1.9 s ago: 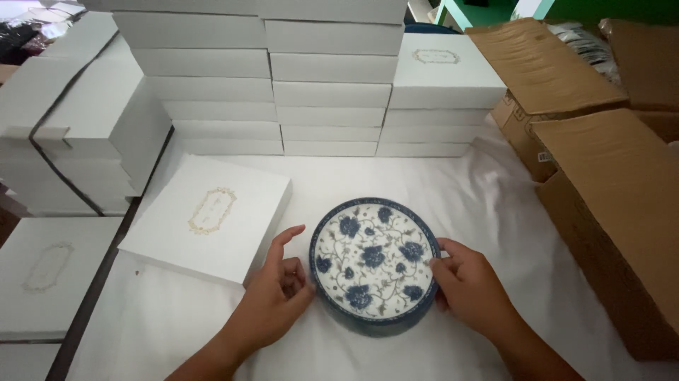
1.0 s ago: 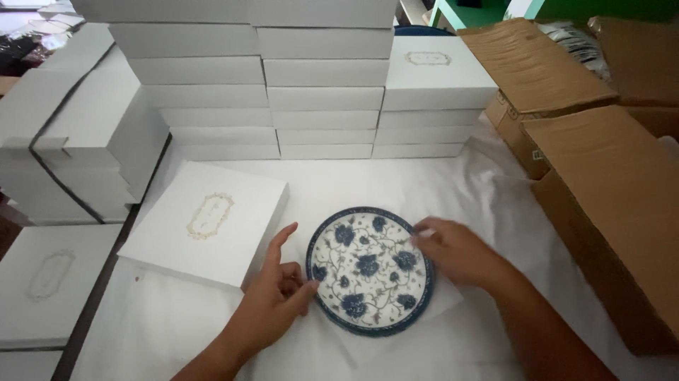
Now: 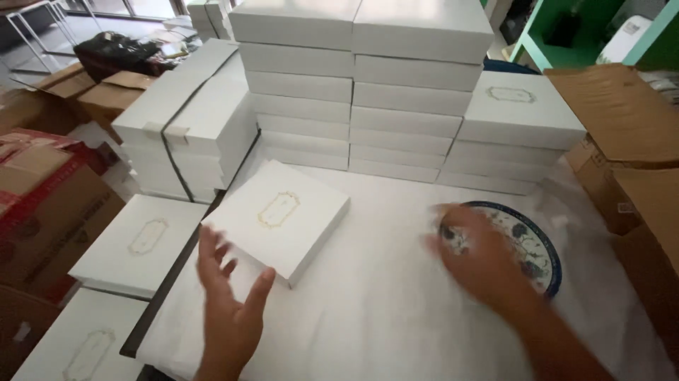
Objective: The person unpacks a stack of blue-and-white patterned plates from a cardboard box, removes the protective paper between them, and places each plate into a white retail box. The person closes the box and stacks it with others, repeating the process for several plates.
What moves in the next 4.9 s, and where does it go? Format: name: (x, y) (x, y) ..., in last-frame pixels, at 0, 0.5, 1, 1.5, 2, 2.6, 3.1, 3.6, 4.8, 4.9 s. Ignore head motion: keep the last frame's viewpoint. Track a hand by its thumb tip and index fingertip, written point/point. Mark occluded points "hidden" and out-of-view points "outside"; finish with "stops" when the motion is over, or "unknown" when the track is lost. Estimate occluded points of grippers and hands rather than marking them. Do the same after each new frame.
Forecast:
white retail box with gold emblem: (278, 215) (317, 221) (382, 297) (370, 282) (362, 273) (383, 275) (382, 276) (378, 282) (355, 248) (355, 246)
left hand: (270, 269)/(221, 232) (326, 311)/(267, 238) (352, 320)/(327, 275) (344, 304)/(325, 266) (345, 306)/(317, 243) (351, 299)/(320, 262) (333, 284)/(347, 237) (298, 310)/(340, 270) (389, 368)/(385, 328) (406, 364)/(386, 346)
right hand: (440, 233)/(444, 211) (366, 239)/(388, 194) (430, 341)/(460, 298) (429, 315)/(434, 277) (400, 307)/(423, 284) (408, 248)/(443, 271) (409, 244)/(414, 236) (438, 276)/(489, 179) (541, 266)/(540, 272) (543, 264)/(538, 264)

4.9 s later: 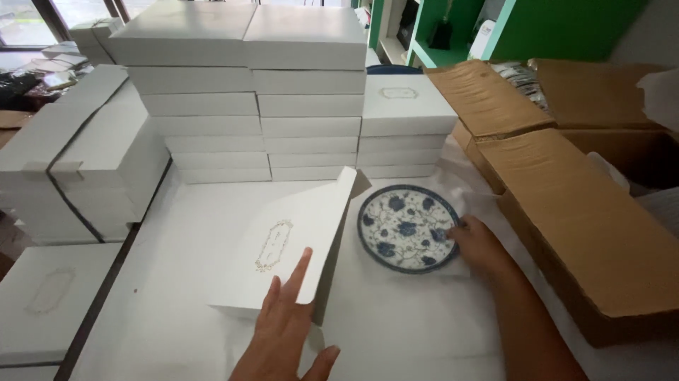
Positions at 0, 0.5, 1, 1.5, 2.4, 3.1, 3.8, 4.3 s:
blue-and-white floral plate with paper liner: (408, 229) (430, 241) (406, 255) (407, 259) hidden hidden hidden (329, 211)
white retail box with gold emblem: (281, 250) (286, 244) (293, 247) (300, 246) (339, 272) (357, 270) (359, 303) (334, 240)
left hand: (338, 344)/(319, 333) (360, 320)/(341, 315) (371, 326)/(358, 283) (376, 341)/(367, 310) (279, 257)/(283, 234) (302, 263)/(299, 242) (314, 278)/(334, 290) (261, 222)/(268, 205)
right hand: (447, 232)/(445, 233) (465, 273)/(469, 238) (442, 283)/(446, 238) (432, 285)/(430, 243) (404, 281)/(394, 248) (422, 278)/(404, 267) (449, 228)/(364, 225) (372, 258)/(386, 220)

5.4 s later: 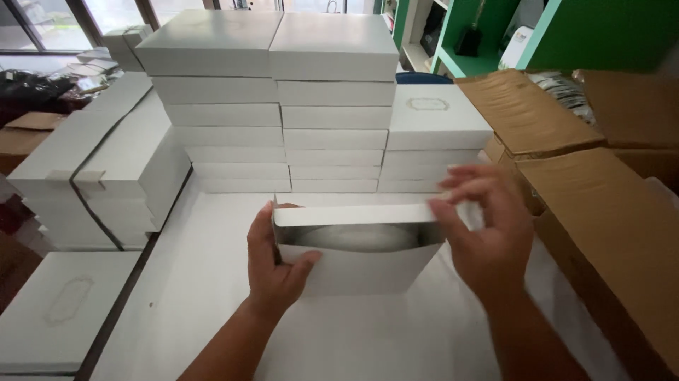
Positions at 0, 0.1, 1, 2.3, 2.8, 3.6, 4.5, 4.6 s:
left hand: (315, 254)/(266, 205) (313, 254)/(266, 206) (302, 253)/(277, 209) (294, 234)/(284, 215) (286, 243)/(290, 230) (297, 244)/(303, 236) (328, 249)/(309, 233) (327, 249)/(308, 233)
right hand: (431, 205)/(449, 204) (410, 217)/(431, 203) (386, 192)/(389, 181) (434, 225)/(434, 215) (442, 233)/(435, 223) (443, 235)/(428, 229) (404, 235)/(404, 230) (404, 235)/(403, 230)

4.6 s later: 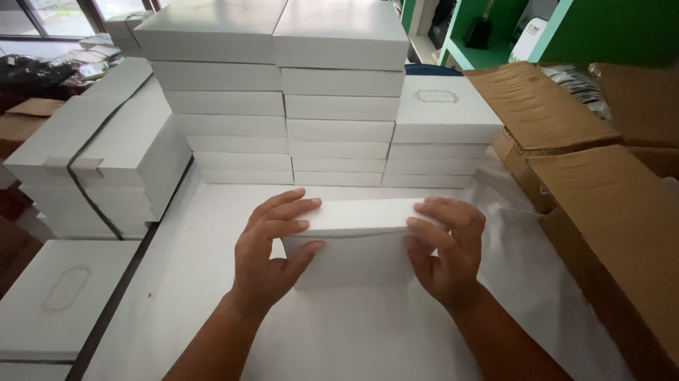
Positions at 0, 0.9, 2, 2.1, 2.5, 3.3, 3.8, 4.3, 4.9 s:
white retail box with gold emblem: (356, 243) (352, 242) (359, 241) (359, 242) (356, 238) (376, 253) (367, 323) (382, 315) (502, 152)
left hand: (327, 242)/(307, 224) (275, 221)/(293, 221) (307, 239)/(302, 227) (308, 241)/(308, 226) (310, 233)/(310, 218) (307, 235)/(294, 210) (272, 328)/(277, 335) (332, 364)/(324, 322) (335, 228)/(343, 209)
right hand: (407, 229)/(407, 224) (413, 232)/(421, 214) (407, 234)/(412, 222) (404, 234)/(406, 222) (371, 232)/(365, 226) (416, 256)/(451, 201) (426, 313)/(416, 281) (442, 352)/(443, 366) (508, 214)/(520, 188)

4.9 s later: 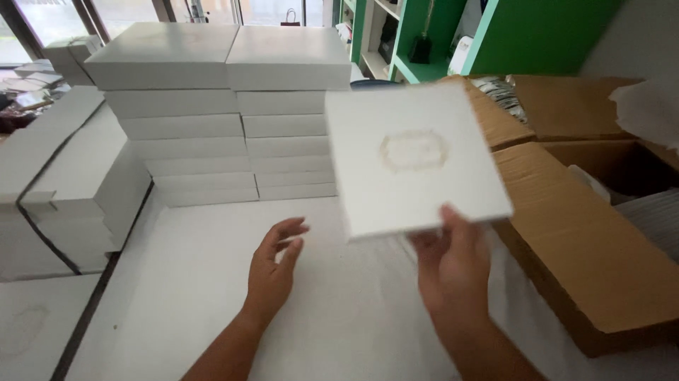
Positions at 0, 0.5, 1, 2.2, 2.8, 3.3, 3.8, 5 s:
white retail box with gold emblem: (416, 159) (421, 80) (398, 99) (391, 100) stops
white retail box with gold emblem: (27, 331) (27, 331) (27, 331) (27, 331) (27, 331) outside (36, 304) (227, 310)
left hand: (299, 238)/(306, 219) (287, 231)/(299, 225) (290, 231)/(300, 226) (290, 235)/(296, 231) outside outside outside (261, 250)/(271, 242)
right hand: (444, 209)/(453, 186) (444, 92)/(454, 100) (429, 103)/(417, 124) (333, 233)/(332, 263) (328, 241)/(333, 266) (331, 244)/(328, 265) (329, 250)/(325, 267) (283, 356)/(268, 307)

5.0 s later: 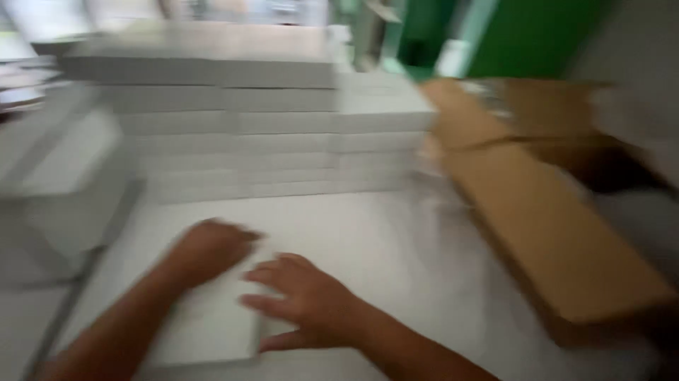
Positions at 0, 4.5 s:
right hand: (260, 351)/(247, 302) (632, 186)/(637, 164)

